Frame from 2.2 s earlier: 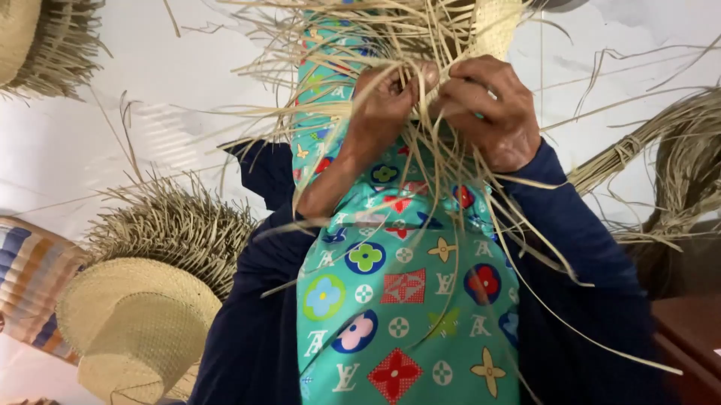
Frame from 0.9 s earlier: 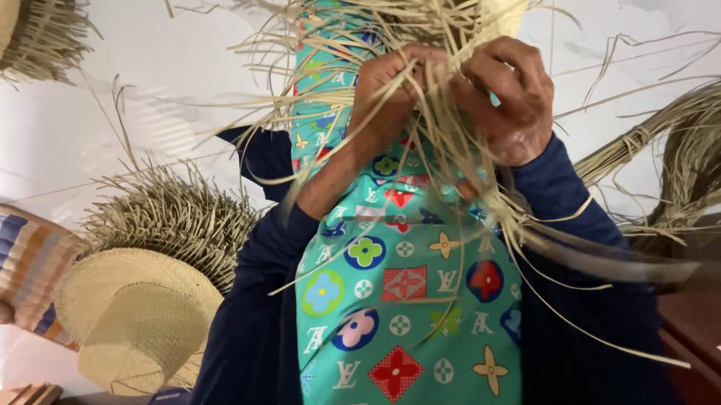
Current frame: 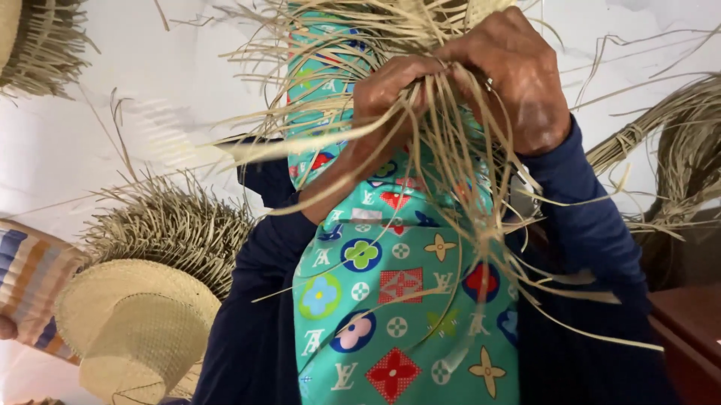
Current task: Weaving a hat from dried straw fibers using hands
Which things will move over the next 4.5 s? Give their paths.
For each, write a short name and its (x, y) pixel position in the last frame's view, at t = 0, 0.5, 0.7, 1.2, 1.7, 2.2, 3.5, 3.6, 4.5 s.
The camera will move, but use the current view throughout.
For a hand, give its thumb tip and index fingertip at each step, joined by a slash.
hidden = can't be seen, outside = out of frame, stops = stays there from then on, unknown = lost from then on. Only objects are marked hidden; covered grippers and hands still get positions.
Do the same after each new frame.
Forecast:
partly woven straw hat with long loose strands: (428, 36) (436, 39) (434, 39) (428, 37) (430, 34) (418, 25) (420, 33) stops
left hand: (440, 92)/(443, 72) (424, 75)/(427, 63) (432, 78)/(434, 83) (435, 89)/(428, 81) (426, 71)/(424, 62) (427, 90)/(429, 63) (431, 84)/(434, 85) (430, 88)/(422, 90) (394, 54)/(388, 40)
right hand: (437, 74)/(440, 61) (450, 87)/(450, 88) (434, 94)/(434, 90) (420, 59)/(429, 60) (431, 94)/(428, 83) (410, 53)/(421, 20) (412, 60)/(423, 48) (413, 65)/(420, 52) (434, 41)/(443, 36)

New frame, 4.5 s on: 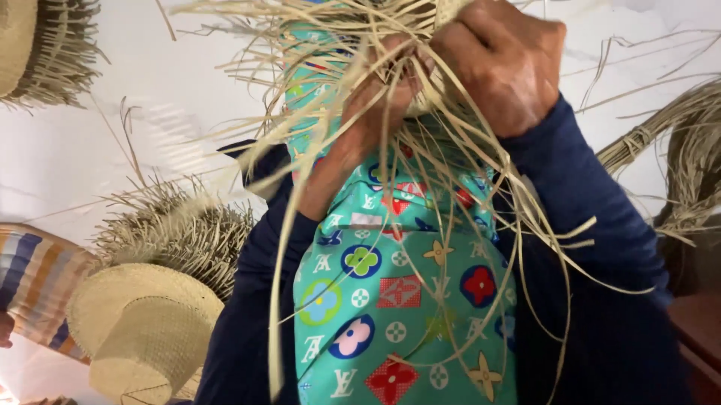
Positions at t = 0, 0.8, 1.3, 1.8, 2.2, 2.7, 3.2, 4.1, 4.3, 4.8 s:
partly woven straw hat with long loose strands: (417, 34) (432, 49) (431, 49) (430, 45) (436, 48) (438, 53) (439, 51) (442, 44) (441, 46) (427, 50)
left hand: (393, 57)/(388, 43) (432, 13)/(433, 5) (439, 49)/(435, 38) (438, 62)/(430, 38) (432, 47)/(434, 41) (440, 53)/(431, 46) (438, 53)/(432, 41) (400, 95)/(399, 73) (389, 93)/(380, 98) (384, 96)/(381, 104)
right hand: (432, 44)/(441, 39) (418, 177)/(418, 168) (446, 154)/(425, 135) (458, 60)/(439, 40) (395, 137)/(390, 116) (361, 143)/(363, 141) (359, 153)/(358, 151) (359, 155)/(358, 143) (360, 156)/(356, 144) (521, 48)/outside

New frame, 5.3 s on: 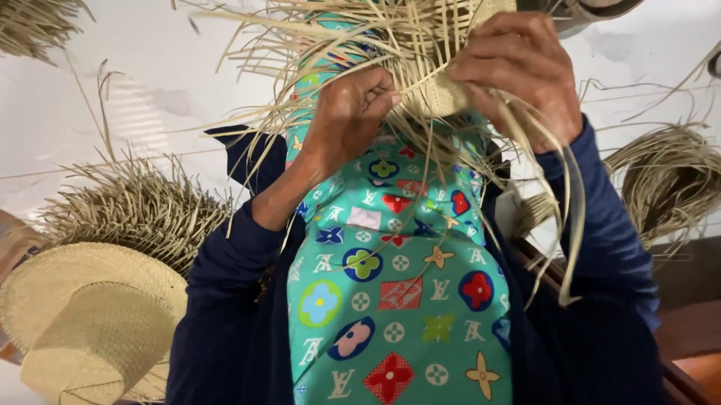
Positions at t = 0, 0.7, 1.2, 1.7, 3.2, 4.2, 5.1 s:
partly woven straw hat with long loose strands: (437, 58) (432, 58) (431, 53) (430, 50) (443, 49) (439, 44) (443, 51)
left hand: (394, 100)/(390, 110) (397, 93)/(395, 102) (398, 94)/(399, 100) (390, 104)/(408, 92) (414, 106)/(414, 103) (422, 99)/(413, 103) (417, 89)/(412, 97)
right hand: (452, 86)/(451, 74) (459, 87)/(418, 69) (422, 88)/(411, 81) (401, 102)/(406, 69) (414, 87)/(425, 74) (406, 72)/(413, 74) (425, 102)/(434, 94)

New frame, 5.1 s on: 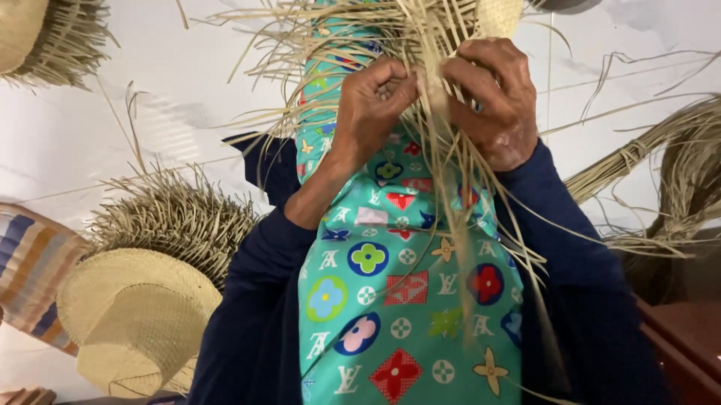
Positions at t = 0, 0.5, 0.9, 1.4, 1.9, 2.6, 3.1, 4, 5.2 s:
left hand: (417, 85)/(413, 94) (421, 99)/(424, 98) (428, 93)/(432, 85) (430, 106)/(427, 118) (425, 95)/(425, 92) (434, 92)/(428, 83) (423, 102)/(433, 83) (441, 112)/(437, 88) (421, 79)/(435, 83)
right hand: (427, 98)/(435, 89) (430, 81)/(442, 71) (451, 111)/(454, 79) (448, 80)/(432, 57) (439, 103)/(439, 97) (459, 68)/(455, 51) (439, 84)/(463, 71) (431, 86)/(441, 81) (442, 91)/(445, 84)

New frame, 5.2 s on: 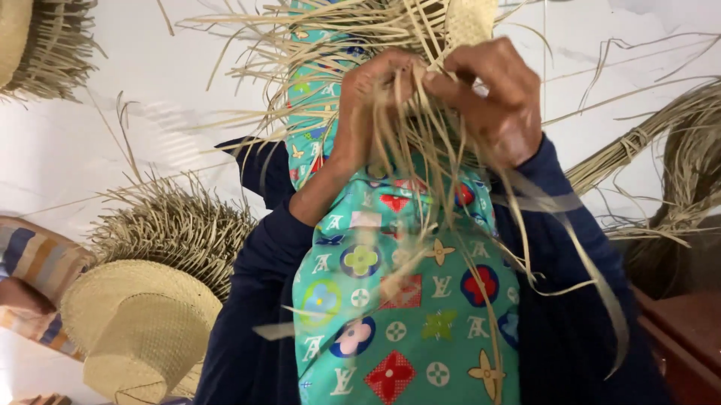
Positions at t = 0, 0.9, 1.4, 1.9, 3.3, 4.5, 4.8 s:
left hand: (408, 76)/(425, 78) (410, 81)/(420, 80) (418, 76)/(424, 66) (426, 77)/(425, 75) (428, 93)/(425, 79) (423, 89)/(431, 84) (417, 34)/(414, 30)
right hand: (431, 86)/(435, 80) (434, 94)/(435, 85) (423, 81)/(432, 76) (420, 64)/(418, 66) (432, 51)/(438, 46) (407, 125)/(406, 98) (399, 174)/(408, 171)

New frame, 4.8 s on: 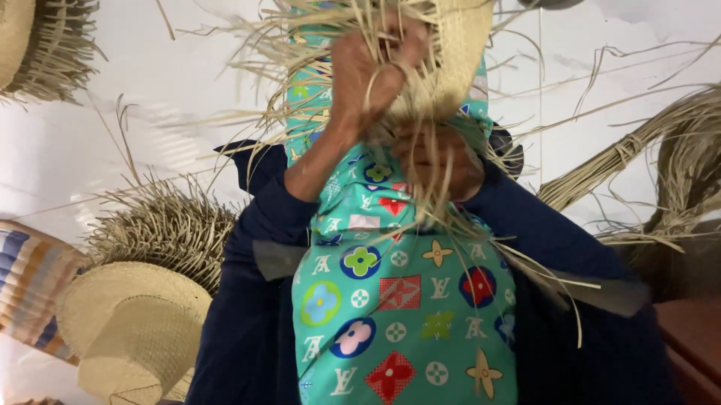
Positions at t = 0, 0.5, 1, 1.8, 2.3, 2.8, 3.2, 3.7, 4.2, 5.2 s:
left hand: (420, 38)/(416, 34) (434, 83)/(394, 31) (338, 52)/(334, 18) (441, 58)/(442, 39) (447, 68)/(437, 43) (444, 65)/(447, 48) (452, 42)/(444, 51) (440, 65)/(441, 52) (434, 67)/(426, 63) (387, 109)/(382, 107)
right hand: (398, 176)/(407, 173) (423, 189)/(383, 176) (408, 180)/(388, 182) (474, 70)/(453, 49) (482, 59)/(458, 40) (486, 50)/(471, 41) (408, 117)/(405, 106) (351, 166)/(353, 165) (344, 165)/(349, 164) (353, 167)/(351, 160)

